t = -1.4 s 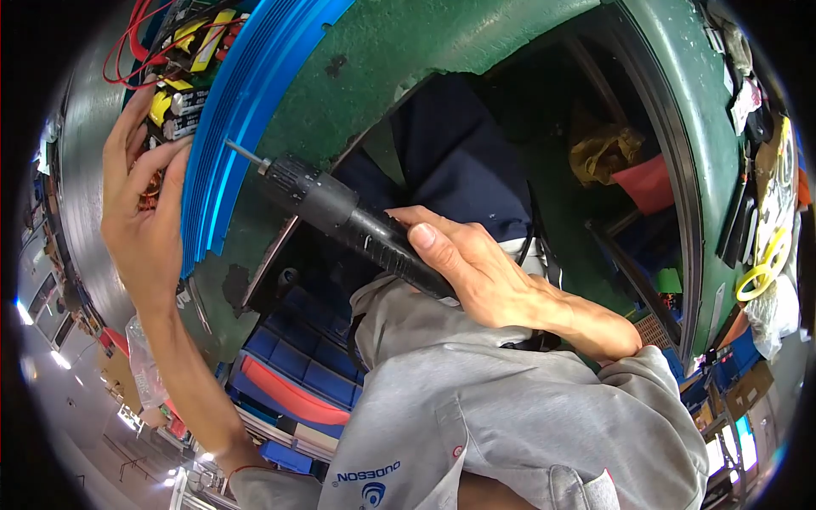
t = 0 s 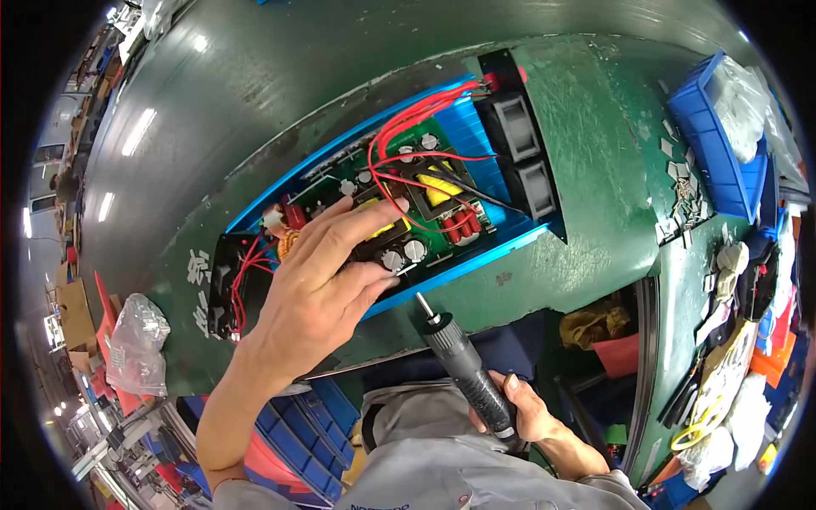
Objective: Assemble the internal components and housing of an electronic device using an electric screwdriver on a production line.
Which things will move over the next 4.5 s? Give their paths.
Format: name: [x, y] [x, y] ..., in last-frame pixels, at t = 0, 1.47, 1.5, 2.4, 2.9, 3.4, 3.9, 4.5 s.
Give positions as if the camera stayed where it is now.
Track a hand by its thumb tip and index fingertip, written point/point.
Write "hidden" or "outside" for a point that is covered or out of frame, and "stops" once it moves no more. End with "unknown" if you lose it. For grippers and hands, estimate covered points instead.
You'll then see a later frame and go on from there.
black electric screwdriver: [467, 370] [514, 371] [511, 372] [511, 373] [527, 367] [534, 346] [531, 334] [550, 337]
blue inverter housing with circuit board: [389, 204] [366, 220] stops
blue inverter housing with circuit board: hidden outside outside outside [534, 3] [447, 4] stops
black end panel with fans: hidden hidden hidden outside [617, 49] hidden hidden [569, 10]
left hand: [380, 286]/[374, 276] outside outside outside/[414, 18] [544, 29]/[545, 54] [349, 325]/[325, 307] [330, 330]/[312, 328] [198, 307]/[195, 301]
right hand: [512, 374]/[456, 388] [523, 397]/[503, 385] [522, 394]/[502, 385] [528, 397]/[511, 370] [543, 401]/[518, 381] [554, 388]/[519, 343] [545, 364]/[515, 330] [559, 363]/[527, 333]

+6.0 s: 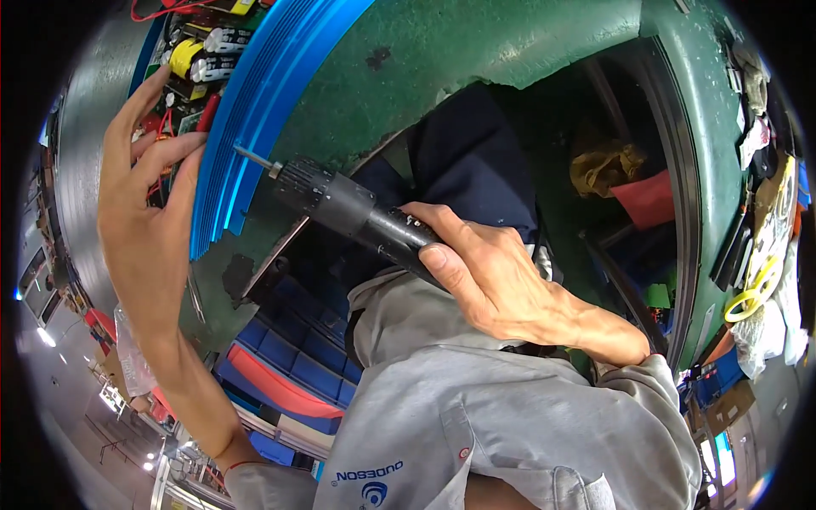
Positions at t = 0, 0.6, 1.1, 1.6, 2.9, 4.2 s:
black electric screwdriver: [357, 214] [418, 243] [450, 217] [506, 162] [350, 244] [329, 245]
blue inverter housing with circuit board: [229, 89] [290, 75] [346, 36] [353, 8] [229, 78] [208, 104]
left hand: [184, 151]/[193, 134] [211, 215]/[223, 168] [226, 190]/[207, 157] [168, 255]/[166, 252] [169, 200]/[167, 193] [175, 201]/[174, 186]
right hand: [426, 250]/[409, 210] [480, 214]/[417, 278] [492, 219]/[440, 259] [549, 184]/[510, 175] [417, 269]/[391, 241] [393, 256]/[376, 241]

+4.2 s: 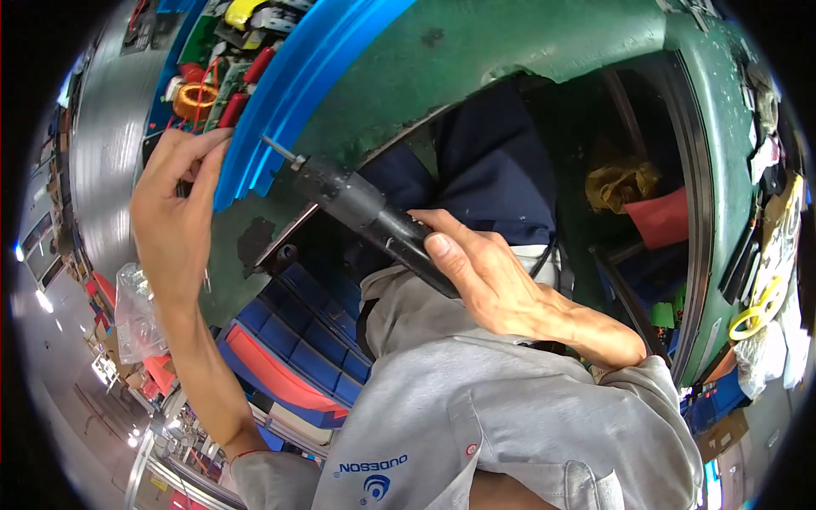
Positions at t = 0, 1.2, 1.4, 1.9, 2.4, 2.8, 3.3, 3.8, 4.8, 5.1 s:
black electric screwdriver: [367, 217] [452, 225] [444, 235] [452, 260] [482, 232] [524, 226] [504, 216] [512, 228] [545, 191] [549, 173]
blue inverter housing with circuit board: [255, 70] [317, 27] [336, 39] [343, 46] [315, 29] [253, 16] hidden hidden [53, 198] [53, 198]
left hand: [218, 147]/[220, 132] [265, 181]/[256, 143] [284, 191]/[262, 147] [276, 194]/[266, 147] [293, 176]/[264, 128] [289, 98]/[250, 78] unknown
right hand: [433, 233]/[411, 222] [498, 202]/[445, 253] [493, 226]/[448, 262] [489, 251]/[446, 285] [525, 248]/[494, 263] [557, 258]/[518, 243] [537, 241]/[508, 216] [542, 241]/[522, 222] [566, 241]/[550, 211] [574, 211]/[560, 182]

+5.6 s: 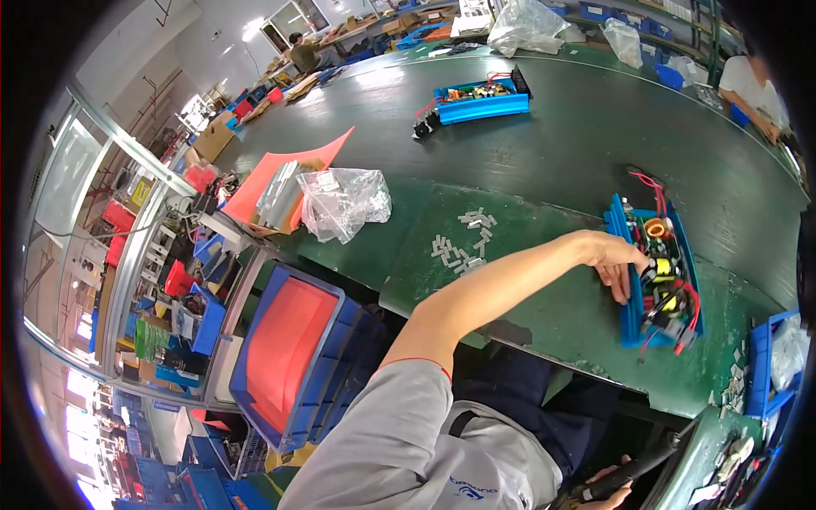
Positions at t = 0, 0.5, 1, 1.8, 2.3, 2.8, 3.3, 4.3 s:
black electric screwdriver: [637, 467] [684, 446] [698, 429] [713, 359] stops
blue inverter housing with circuit board: [654, 272] [641, 291] [624, 293] [600, 301] stops
black end panel with fans: [669, 328] [615, 345] [563, 305] [549, 271] [542, 252] [542, 251] [528, 306] [534, 254]
left hand: [639, 275]/[624, 295] [609, 285]/[598, 285] [597, 260]/[596, 255] [583, 247]/[595, 234] [534, 282]/[521, 264] [541, 282]/[534, 260] [535, 306]/[539, 287] [537, 275]/[525, 244]
right hand: [628, 489]/[623, 456] [684, 456]/[681, 432] [670, 448]/[689, 446] [687, 367]/[693, 363] [686, 365]/[700, 352] [661, 344]/[674, 324] [574, 283]/[554, 218] [601, 290]/[601, 279]

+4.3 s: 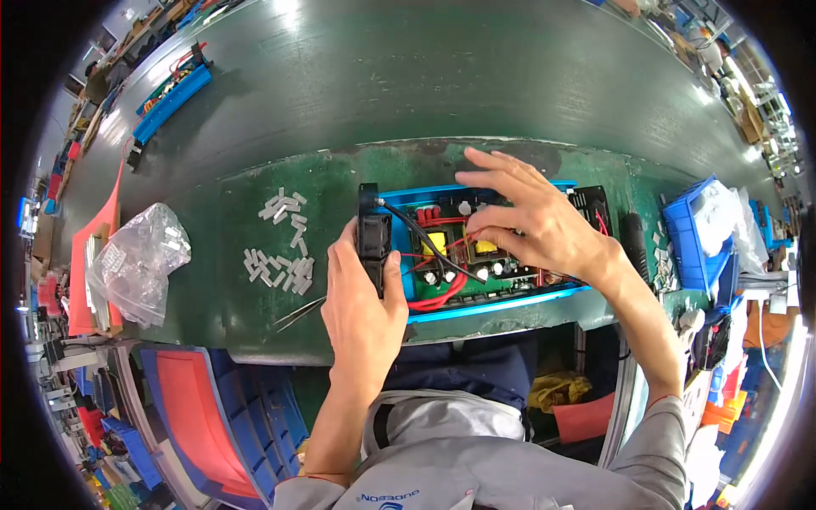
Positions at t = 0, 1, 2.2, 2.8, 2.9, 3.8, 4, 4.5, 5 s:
blue inverter housing with circuit board: [482, 251] [490, 261] [480, 221] stops
black end panel with fans: [372, 238] [510, 210] [398, 189] stops
metal tweezers: [298, 314] hidden [261, 303] [268, 294] [268, 294] [398, 304] [415, 303] [433, 297] [466, 292]
small metal clamp plate: hidden hidden hidden hidden hidden [475, 317] [488, 313] [489, 304] [516, 300]
left hand: [388, 258]/[354, 223] [450, 217]/[496, 192] [281, 306]/[274, 301] [285, 295]/[280, 287] [284, 294]/[280, 285] [416, 315]/[412, 287] [428, 309]/[428, 290] [440, 306]/[436, 289] [475, 300]/[469, 280]
right hand: [483, 244]/[478, 230] [511, 320]/[509, 299] [445, 312]/[427, 299] [333, 262]/[320, 258] [333, 261]/[315, 253] [484, 320]/[482, 313] [500, 316]/[496, 312] [504, 306]/[498, 297] [526, 302]/[524, 298]

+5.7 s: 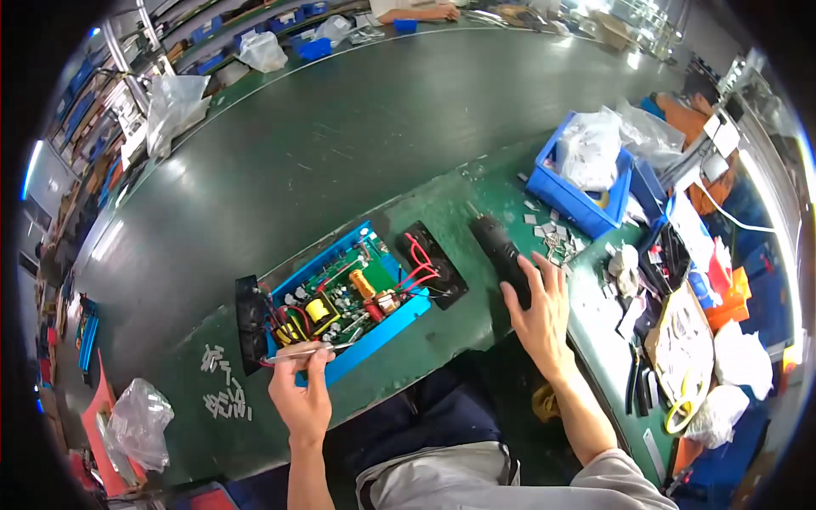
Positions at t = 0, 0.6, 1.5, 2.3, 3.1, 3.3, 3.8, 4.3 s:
black electric screwdriver: [504, 255] [480, 383] [431, 388] [430, 404] [434, 406] [441, 401] [501, 261] [467, 272]
metal tweezers: [309, 353] [309, 327] [291, 329] [321, 358] [332, 360] [324, 352] [329, 338] [327, 355]
small metal clamp plate: [349, 344] hidden hidden [360, 324] [358, 329] [353, 327] hidden hidden
left hand: [316, 351]/[313, 347] [321, 325]/[316, 316] [306, 327]/[299, 315] [335, 356]/[325, 346] [344, 356]/[332, 342] [334, 350]/[323, 337] [326, 352]/[314, 345] [341, 361]/[325, 346]
right hand: [508, 288]/[522, 259] [468, 431]/[471, 406] [444, 415]/[428, 404] [464, 419]/[447, 409] [467, 422]/[449, 413] [474, 418]/[458, 410] [532, 261]/[539, 235] [373, 307]/[352, 311]

